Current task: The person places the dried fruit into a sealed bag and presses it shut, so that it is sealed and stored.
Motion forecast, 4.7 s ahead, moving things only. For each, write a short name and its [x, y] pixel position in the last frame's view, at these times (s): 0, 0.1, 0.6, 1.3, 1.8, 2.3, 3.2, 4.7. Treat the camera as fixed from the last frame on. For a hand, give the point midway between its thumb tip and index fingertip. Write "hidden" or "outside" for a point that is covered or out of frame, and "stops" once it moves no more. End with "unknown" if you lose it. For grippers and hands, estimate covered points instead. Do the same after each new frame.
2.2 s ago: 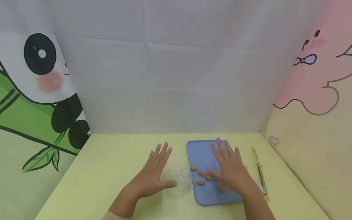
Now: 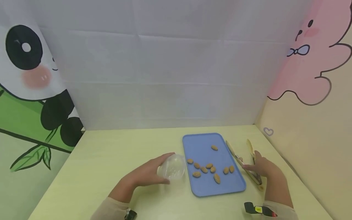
yellow-tipped metal tongs: [247, 163] [247, 163] [246, 160] [249, 153] [250, 145] [237, 149] [233, 150] [230, 142]
brown almond: [215, 148] [215, 148] [215, 148] [215, 148] [215, 148] [215, 148] [214, 147] [205, 135]
right hand: [244, 158] [244, 158] [245, 160] [247, 158] [249, 151] [238, 159] [234, 161] [234, 155]

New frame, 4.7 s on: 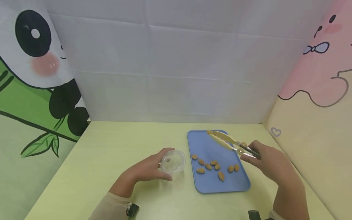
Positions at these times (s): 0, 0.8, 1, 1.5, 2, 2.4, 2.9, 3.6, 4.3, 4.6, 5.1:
yellow-tipped metal tongs: [235, 146] [219, 153] [214, 156] [205, 162] [210, 156] [221, 151] [225, 153] [223, 161] [219, 163] stops
brown almond: [210, 133] [187, 142] [182, 146] [173, 154] [169, 167] stops
right hand: [239, 155] [224, 164] [221, 166] [212, 171] [216, 166] [226, 162] [230, 162] [227, 168] stops

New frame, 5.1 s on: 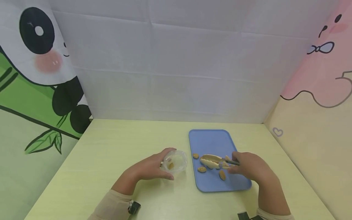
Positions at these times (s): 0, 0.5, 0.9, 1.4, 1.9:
yellow-tipped metal tongs: [220, 162] [224, 158] [227, 154] [227, 150] [220, 152]
brown almond: [202, 159] [205, 152] [205, 146] [202, 138] [191, 140]
right hand: [226, 169] [228, 166] [231, 162] [232, 160] [227, 163]

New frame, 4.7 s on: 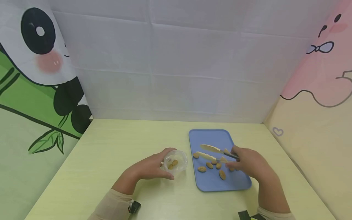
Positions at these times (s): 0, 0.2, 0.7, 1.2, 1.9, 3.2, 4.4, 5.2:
yellow-tipped metal tongs: [219, 155] [219, 158] [216, 159] [215, 160] [219, 156] [209, 152] [219, 142] [234, 146]
brown almond: [196, 156] [196, 156] [196, 156] [195, 155] [198, 152] [180, 143] [174, 166] [175, 166]
right hand: [224, 162] [223, 163] [220, 164] [219, 164] [222, 162] [215, 161] [223, 151] [237, 156]

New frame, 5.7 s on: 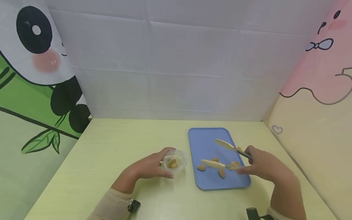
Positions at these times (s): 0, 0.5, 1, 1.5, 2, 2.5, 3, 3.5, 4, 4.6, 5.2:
yellow-tipped metal tongs: [231, 157] [232, 161] [234, 161] [232, 160] [232, 155] [232, 149] [230, 144] [221, 146] [208, 153] [201, 152] [214, 145]
brown almond: [215, 159] [215, 159] [215, 159] [214, 157] [215, 150] [213, 140] [208, 133] [195, 136] [180, 145] hidden hidden
right hand: [236, 166] [237, 169] [239, 168] [236, 167] [236, 164] [237, 158] [234, 154] [226, 157] [214, 161] [206, 159] [217, 153]

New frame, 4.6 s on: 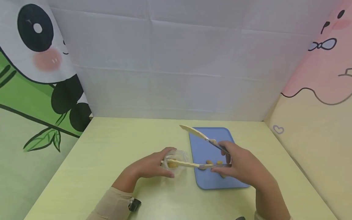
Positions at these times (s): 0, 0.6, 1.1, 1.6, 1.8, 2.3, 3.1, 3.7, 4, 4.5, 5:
yellow-tipped metal tongs: [205, 152] [218, 145] [234, 140] [238, 151] [235, 157] [232, 164] [229, 165] [229, 157] [229, 151] [227, 144] [217, 146]
brown almond: [210, 163] [210, 163] [210, 163] [210, 163] [210, 163] [210, 163] [211, 162] [211, 150] [210, 142] [205, 132] [193, 133]
right hand: [209, 159] [221, 153] [235, 152] [240, 160] [241, 165] [237, 170] [234, 171] [233, 163] [233, 158] [231, 153] [222, 156]

